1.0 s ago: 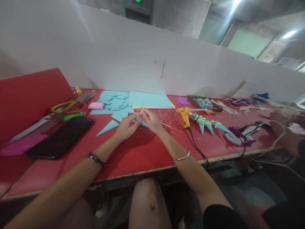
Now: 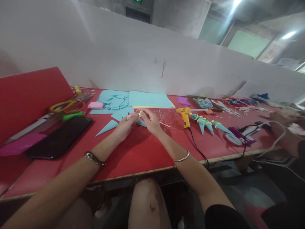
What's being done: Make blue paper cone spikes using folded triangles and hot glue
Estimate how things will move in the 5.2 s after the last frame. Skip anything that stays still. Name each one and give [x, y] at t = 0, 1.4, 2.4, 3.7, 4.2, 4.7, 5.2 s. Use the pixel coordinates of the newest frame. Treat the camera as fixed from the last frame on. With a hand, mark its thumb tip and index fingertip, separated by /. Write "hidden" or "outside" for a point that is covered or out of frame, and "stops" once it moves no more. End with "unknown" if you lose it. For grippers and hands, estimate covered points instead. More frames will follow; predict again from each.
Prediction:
small yellow paper roll: [140, 114] [149, 110] [138, 114] [142, 113] [139, 113] [146, 112] [141, 113]
right hand: [141, 111]/[136, 112] [149, 106]/[141, 109] [138, 113]/[131, 109] [142, 110]/[133, 110] [142, 110]/[136, 110] [150, 104]/[140, 111] [141, 109]/[136, 115]

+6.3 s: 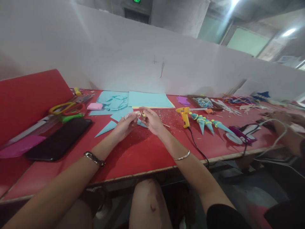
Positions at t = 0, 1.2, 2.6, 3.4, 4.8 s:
right hand: [142, 110]/[140, 109] [144, 109]/[143, 112] [137, 114]/[135, 115] [141, 111]/[136, 113] [136, 115]/[134, 114]

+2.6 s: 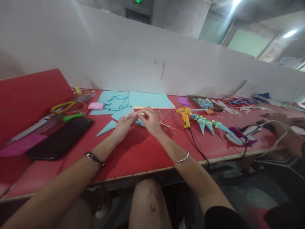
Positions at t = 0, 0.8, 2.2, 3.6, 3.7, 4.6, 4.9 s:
small yellow paper roll: [142, 114] [143, 113] [143, 114] [148, 114] stops
right hand: [138, 114]/[136, 115] [142, 111]/[136, 113] [136, 115]/[135, 114] [138, 113]/[140, 115] stops

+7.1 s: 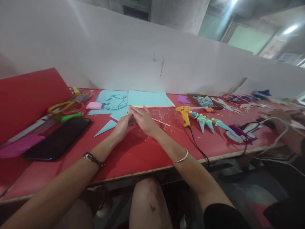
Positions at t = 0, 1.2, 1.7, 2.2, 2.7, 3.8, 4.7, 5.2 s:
small yellow paper roll: hidden [147, 115] [133, 112] [133, 110] [135, 114] hidden [144, 111] hidden
left hand: [135, 112]/[139, 115] [137, 116]/[137, 114] [133, 111]/[132, 115] [129, 109]/[129, 112] [132, 112]/[132, 114] [135, 112]/[135, 115] [136, 114]/[136, 114] [133, 113]/[134, 114]
right hand: [134, 116]/[125, 111] [138, 113]/[139, 114] [135, 116]/[137, 119] [136, 116]/[138, 119] [135, 117]/[137, 120] [135, 117]/[127, 112] [144, 106]/[137, 105] [142, 107]/[134, 106]

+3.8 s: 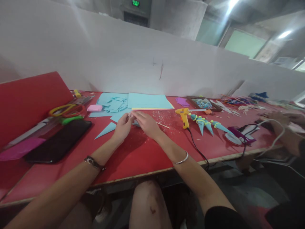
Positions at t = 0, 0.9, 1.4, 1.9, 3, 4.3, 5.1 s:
small yellow paper roll: hidden [144, 113] hidden hidden [137, 115] [138, 115] [136, 117]
left hand: [136, 115]/[136, 118] [136, 116]/[136, 117] [133, 116]/[135, 117] [137, 117]/[140, 119] [136, 116]/[131, 118] [135, 113]/[129, 117] [131, 112]/[128, 114]
right hand: [135, 119]/[128, 115] [145, 109]/[138, 108] [142, 110]/[134, 109] [152, 107]/[146, 105] [135, 117]/[129, 110] [136, 116]/[132, 114] [133, 119]/[131, 119]

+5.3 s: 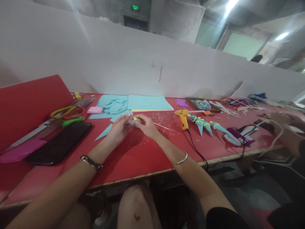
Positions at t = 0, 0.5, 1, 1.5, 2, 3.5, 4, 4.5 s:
small yellow paper roll: [136, 119] [142, 115] [145, 117] [146, 118] [147, 118] [146, 120] [144, 119] [143, 116]
left hand: [131, 116]/[129, 116] [135, 115]/[130, 118] [136, 116]/[130, 121] [138, 117]/[131, 120] [138, 118]/[131, 119] [135, 116]/[131, 119] stops
right hand: [133, 121]/[131, 120] [140, 116]/[139, 117] [143, 120]/[138, 117] [140, 115]/[138, 117] [139, 116]/[138, 118] [143, 119]/[140, 115] [143, 121]/[141, 119] [143, 115]/[143, 113]

